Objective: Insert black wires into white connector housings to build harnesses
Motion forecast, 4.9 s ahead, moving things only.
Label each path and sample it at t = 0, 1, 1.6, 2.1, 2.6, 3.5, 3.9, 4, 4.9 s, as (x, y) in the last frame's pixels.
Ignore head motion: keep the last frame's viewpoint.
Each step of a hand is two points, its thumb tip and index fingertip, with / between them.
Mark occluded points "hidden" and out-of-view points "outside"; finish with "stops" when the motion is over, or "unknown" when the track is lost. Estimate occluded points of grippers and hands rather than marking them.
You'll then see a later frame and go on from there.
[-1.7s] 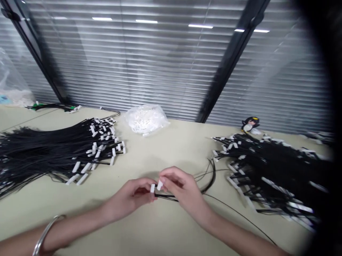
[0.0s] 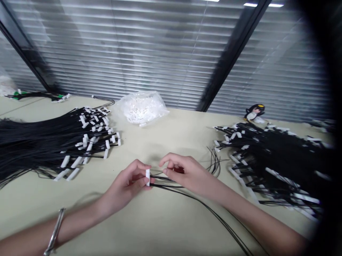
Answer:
black wire harness with white connectors: (168, 184) (168, 183) (166, 187) (165, 197) (165, 198) (165, 198) (165, 200) (165, 200) (171, 205)
small white connector housing: (148, 174) (145, 173) (146, 175) (146, 179) (147, 180) (148, 180) (149, 183) (149, 183) (149, 188)
left hand: (149, 178)/(150, 173) (148, 177)/(142, 176) (150, 180)/(145, 175) (151, 185)/(145, 179) (151, 187)/(146, 181) (151, 187)/(148, 180) (151, 188)/(150, 181) (151, 189)/(151, 182) (150, 194)/(148, 186)
right hand: (166, 169)/(161, 169) (249, 112)/(247, 103) (164, 161)/(162, 161) (160, 175)/(158, 178) (160, 179)/(160, 187) (161, 182)/(158, 183) (161, 184)/(158, 186) (160, 186)/(157, 186) (182, 146)/(196, 160)

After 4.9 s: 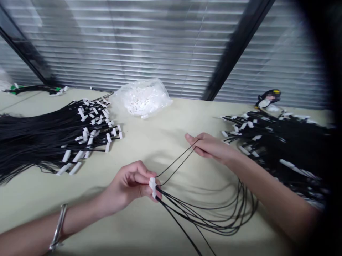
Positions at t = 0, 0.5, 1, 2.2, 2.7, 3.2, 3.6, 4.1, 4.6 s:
black wire harness with white connectors: (176, 200) (175, 197) (173, 188) (171, 189) (172, 184) (173, 186) (170, 192) (172, 194) (171, 196)
small white connector housing: (152, 183) (152, 179) (148, 170) (150, 173) (147, 166) (150, 170) (151, 170) (153, 172) (153, 174)
left hand: (154, 189)/(152, 181) (154, 185)/(152, 177) (152, 177)/(148, 169) (153, 180)/(150, 172) (151, 174)/(148, 163) (153, 177)/(151, 167) (154, 177)/(150, 167) (155, 178)/(151, 170) (156, 181)/(150, 174)
right hand: (187, 138)/(202, 153) (179, 140)/(175, 143) (189, 159)/(196, 168) (173, 169)/(166, 171) unknown

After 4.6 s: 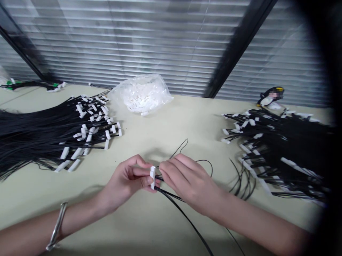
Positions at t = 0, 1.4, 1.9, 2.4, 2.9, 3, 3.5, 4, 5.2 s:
small white connector housing: (153, 171) (152, 178) (148, 170) stops
left hand: (156, 178)/(149, 172) (155, 185)/(154, 178) (152, 175)/(150, 168) (153, 175)/(150, 167) (152, 173)/(150, 166) (152, 173)/(149, 165) (151, 172)/(149, 165) stops
right hand: (164, 174)/(164, 174) (183, 138)/(193, 149) (196, 125)/(194, 122) (174, 182)/(181, 191) (176, 178)/(170, 184) (174, 178)/(170, 186) (165, 181)/(170, 194) (168, 183)/(171, 190) (166, 178)/(170, 191)

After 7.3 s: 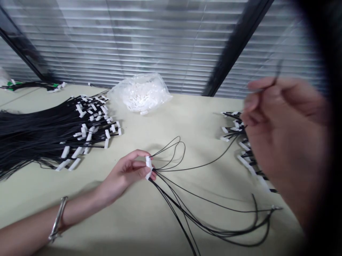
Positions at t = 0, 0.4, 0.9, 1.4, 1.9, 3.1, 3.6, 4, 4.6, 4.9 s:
black wire harness with white connectors: (170, 183) (168, 186) (168, 186) (168, 189) (169, 193) (168, 179) (168, 179) (166, 176) (169, 178) (168, 184)
small white connector housing: (149, 161) (149, 163) (148, 163) (149, 164) (154, 170) (147, 165) (146, 162) (144, 160) (147, 162) (148, 166)
left hand: (151, 169)/(152, 159) (151, 171)/(151, 159) (150, 171)/(149, 161) (150, 171)/(150, 158) (153, 179)/(154, 171) (149, 173)/(147, 161) (149, 169)/(145, 157) (147, 168)/(144, 156) (149, 170)/(145, 160) (151, 173)/(145, 166)
right hand: (270, 94)/(249, 85) (170, 165)/(167, 168) (170, 163)/(168, 167) (167, 171)/(166, 171) (165, 174)/(165, 176) (196, 135)/(197, 147) (180, 189)/(167, 175) (229, 116)/(208, 102) (239, 115)/(231, 102) (170, 164)/(170, 169)

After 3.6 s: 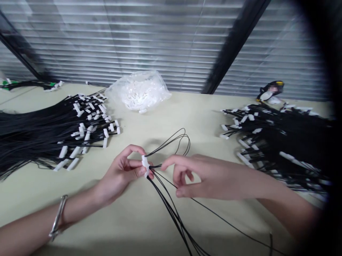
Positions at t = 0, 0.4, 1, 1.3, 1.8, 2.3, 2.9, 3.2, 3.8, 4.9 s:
black wire harness with white connectors: (167, 178) (165, 174) (167, 177) (167, 183) (167, 188) (168, 191) (168, 193) (169, 190) (165, 173) (166, 168)
small white connector housing: (144, 161) (143, 159) (145, 161) (147, 165) (150, 170) (152, 172) (153, 174) (152, 171) (148, 166) (144, 154)
left hand: (148, 167)/(143, 156) (146, 167)/(142, 155) (148, 169)/(144, 159) (149, 172)/(144, 164) (150, 177)/(148, 170) (151, 179)/(151, 173) (150, 181)/(155, 172) (151, 179)/(149, 171) (148, 174)/(146, 164) (146, 161)/(146, 149)
right hand: (179, 187)/(166, 174) (229, 113)/(207, 98) (239, 111)/(230, 98) (169, 163)/(169, 167) (165, 170)/(167, 178) (164, 176)/(165, 180) (167, 179)/(171, 187) (167, 169)/(165, 167) (187, 130)/(201, 152) (167, 161)/(163, 159)

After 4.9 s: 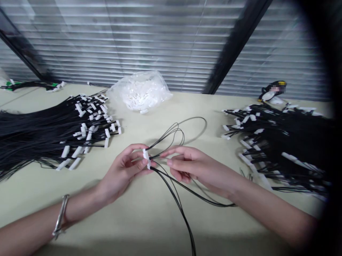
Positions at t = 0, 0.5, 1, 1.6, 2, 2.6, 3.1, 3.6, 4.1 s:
black wire harness with white connectors: (168, 168) (168, 163) (171, 167) (169, 176) (170, 177) (169, 182) (167, 177) (166, 160) (165, 157)
small white connector housing: (145, 154) (142, 153) (146, 158) (148, 164) (148, 164) (152, 168) (151, 163) (143, 156) (140, 152)
left hand: (148, 161)/(147, 149) (146, 159)/(142, 150) (149, 164)/(144, 155) (152, 172)/(147, 162) (151, 174)/(146, 163) (152, 176)/(151, 167) (152, 171)/(150, 162) (146, 162)/(141, 156) (143, 158)/(139, 151)

